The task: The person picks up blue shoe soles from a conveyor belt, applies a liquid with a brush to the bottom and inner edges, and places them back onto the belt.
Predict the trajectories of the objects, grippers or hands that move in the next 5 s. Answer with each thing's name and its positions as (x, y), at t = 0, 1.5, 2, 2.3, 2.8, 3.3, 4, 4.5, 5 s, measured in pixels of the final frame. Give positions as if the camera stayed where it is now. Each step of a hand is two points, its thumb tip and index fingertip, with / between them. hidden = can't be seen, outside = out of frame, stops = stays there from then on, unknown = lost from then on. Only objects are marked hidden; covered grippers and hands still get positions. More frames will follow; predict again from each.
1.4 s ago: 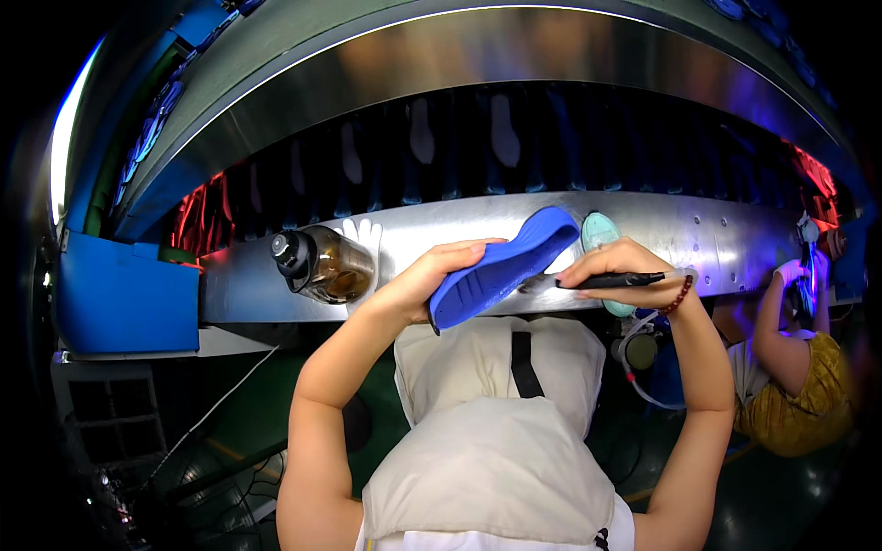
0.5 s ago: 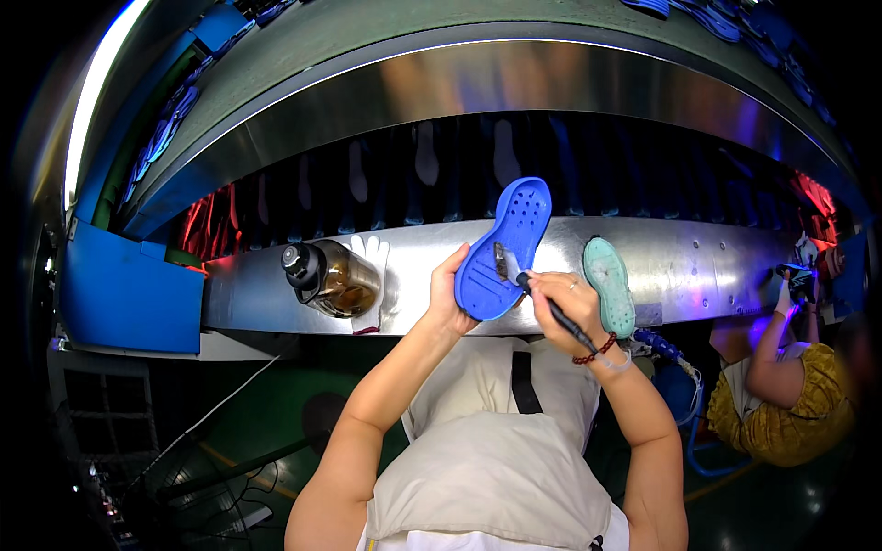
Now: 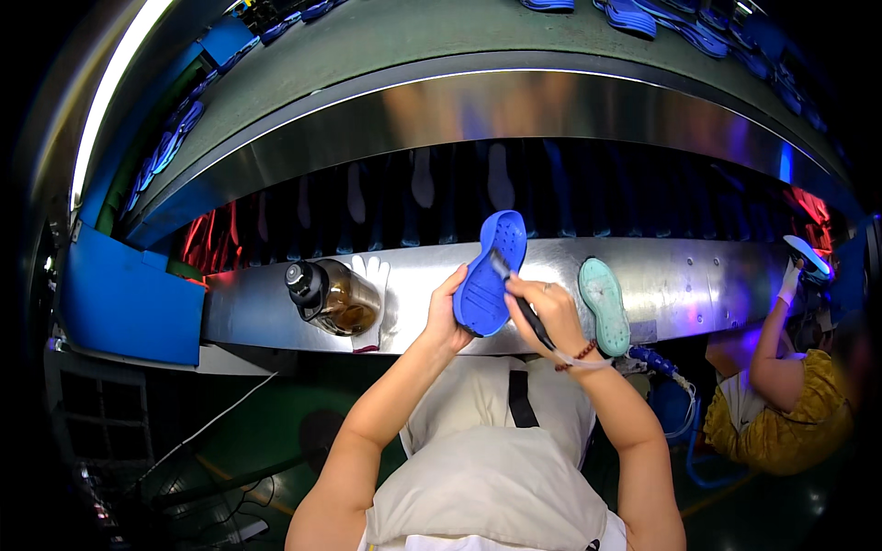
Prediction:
black-handled brush: (524, 303) (605, 300) (628, 301) (634, 290) (613, 290) (549, 289) (578, 304) (583, 350) (578, 332)
blue shoe sole: (491, 273) (207, 109) stops
blue shoe sole: (547, 4) (547, 4) outside (452, 85) (508, 309) (524, 299) (518, 294) (492, 263) (483, 245)
left hand: (462, 266)/(491, 266) outside/(554, 19) (542, 28)/(516, 18) (383, 121)/(369, 96) (469, 280)/(527, 296) (476, 274)/(528, 270) (461, 259)/(540, 262) (417, 253)/(518, 240) (407, 230)/(502, 215)
right hand: (516, 302)/(515, 290) (616, 296)/(607, 289) (622, 302)/(623, 288) (631, 291)/(632, 278) (614, 290)/(609, 277) (537, 288)/(534, 275) (564, 308)/(555, 296) (564, 354)/(559, 339) (564, 347)/(560, 330)

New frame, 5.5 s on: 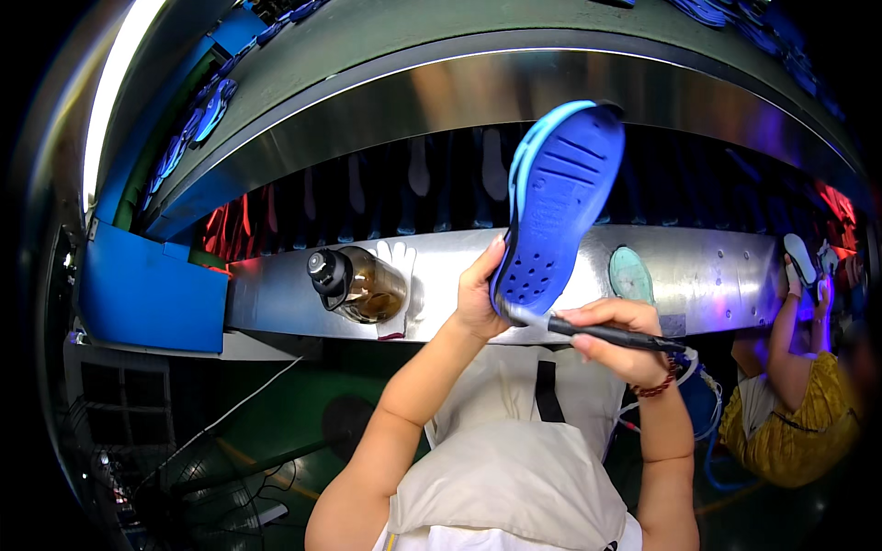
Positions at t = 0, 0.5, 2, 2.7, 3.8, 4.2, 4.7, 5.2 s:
black-handled brush: (590, 331) (615, 342) (594, 297) (591, 313) (594, 331) (604, 348) (605, 300) (573, 251)
blue shoe sole: (555, 209) (579, 298) (519, 276) (516, 228) (573, 267) (558, 305) (552, 272) (540, 268)
left hand: (495, 240)/(548, 234) (550, 273)/(571, 292) (459, 236)/(530, 231) (459, 224)/(530, 208) (530, 241)/(563, 253) (542, 274)/(556, 290) (523, 248)/(547, 262) (532, 251)/(549, 256)
right hand: (584, 341)/(576, 319) (599, 366)/(589, 351) (565, 322)/(561, 304) (587, 324)/(583, 307) (579, 356)/(567, 342) (598, 356)/(584, 345) (579, 309)/(574, 298) (557, 231)/(561, 258)

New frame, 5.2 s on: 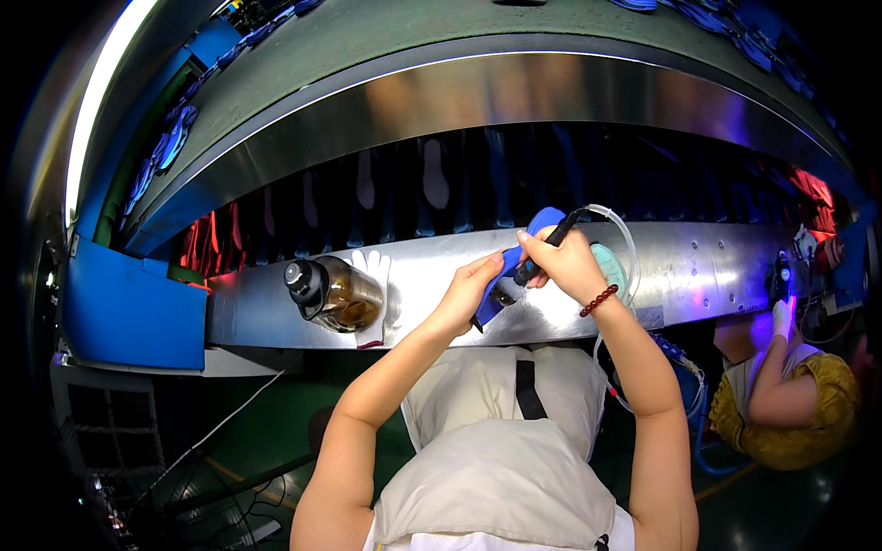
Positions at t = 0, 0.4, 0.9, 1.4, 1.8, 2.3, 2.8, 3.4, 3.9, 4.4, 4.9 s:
black-handled brush: (539, 253) (558, 237) (582, 277) (627, 269) (632, 273) (638, 276) (638, 267) (567, 259) (563, 334) (568, 318) (582, 316)
blue shoe sole: (507, 271) (500, 263) (465, 250) (194, 84) (199, 109) stops
blue shoe sole: hidden outside outside outside outside outside (418, 159) (526, 299) (499, 296) (516, 292) (478, 257)
left hand: (498, 255)/(516, 259) (478, 253)/(499, 254) (428, 250)/(466, 244) (191, 142)/(212, 95) (301, 24)/(312, 51) (511, 10)/outside (385, 236)/(416, 199) (479, 269)/(544, 275) (451, 269)/(519, 269) (446, 263)/(527, 255) (402, 252)/(501, 228)
right hand: (522, 235)/(527, 261) (552, 213)/(549, 232) (613, 253)/(599, 265) (657, 255)/(636, 261) (653, 268)/(636, 261) (642, 285)/(642, 266) (641, 271)/(636, 256) (564, 260)/(560, 250) (553, 339)/(544, 324) (558, 326)/(552, 311) (568, 337)/(562, 319)

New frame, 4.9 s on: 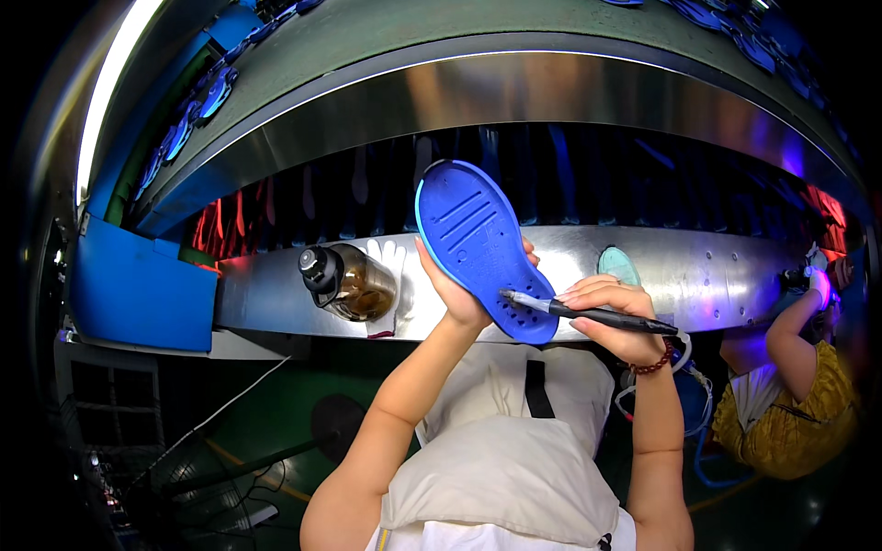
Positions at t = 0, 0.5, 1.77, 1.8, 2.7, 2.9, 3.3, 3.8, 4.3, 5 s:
black-handled brush: (586, 313) (591, 322) (607, 349) (611, 348) (567, 374) (561, 332) (565, 367) (563, 330) (570, 316) (566, 319)
blue shoe sole: (484, 251) (482, 243) (538, 323) (535, 319) (496, 289) (505, 293) (488, 285) (492, 281) (506, 262) (498, 222)
left hand: (405, 241)/(506, 220) (405, 226)/(506, 210) (509, 293)/(531, 307) (502, 288)/(527, 305) (434, 251)/(513, 254) (434, 248)/(520, 253) (418, 242)/(505, 241) (438, 228)/(508, 233) (415, 264)/(500, 233) (436, 236)/(498, 214)
right hand: (571, 334)/(565, 315) (581, 335)/(571, 320) (598, 364)/(584, 352) (601, 364)/(587, 351) (552, 364)/(547, 355) (548, 346)/(545, 332) (558, 373)/(549, 359) (563, 331)/(556, 319) (579, 318)/(569, 306) (558, 339)/(552, 320)

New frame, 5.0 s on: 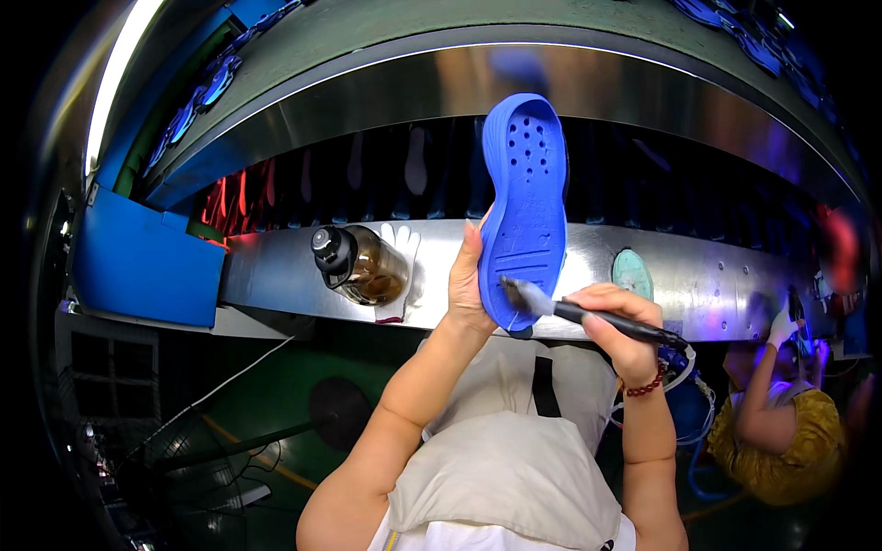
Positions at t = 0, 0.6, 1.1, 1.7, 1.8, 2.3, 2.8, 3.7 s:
black-handled brush: (586, 315) (589, 364) (616, 345) (620, 282) (644, 243) (669, 291) (652, 283) (649, 281)
blue shoe sole: (524, 214) (537, 204) (581, 289) (564, 263) (558, 257) (356, 108) (253, 36) (253, 36)
left hand: (460, 222)/(522, 206) (469, 188)/(549, 193) (562, 241)/(589, 266) (509, 223)/(562, 239) (508, 225)/(562, 241) (276, 126)/(369, 78) outside outside
right hand: (576, 335)/(572, 315) (583, 372)/(574, 354) (612, 354)/(595, 343) (609, 292)/(600, 276) (626, 250)/(620, 239) (692, 302)/(678, 282) (665, 281)/(658, 273) (658, 278)/(648, 269)

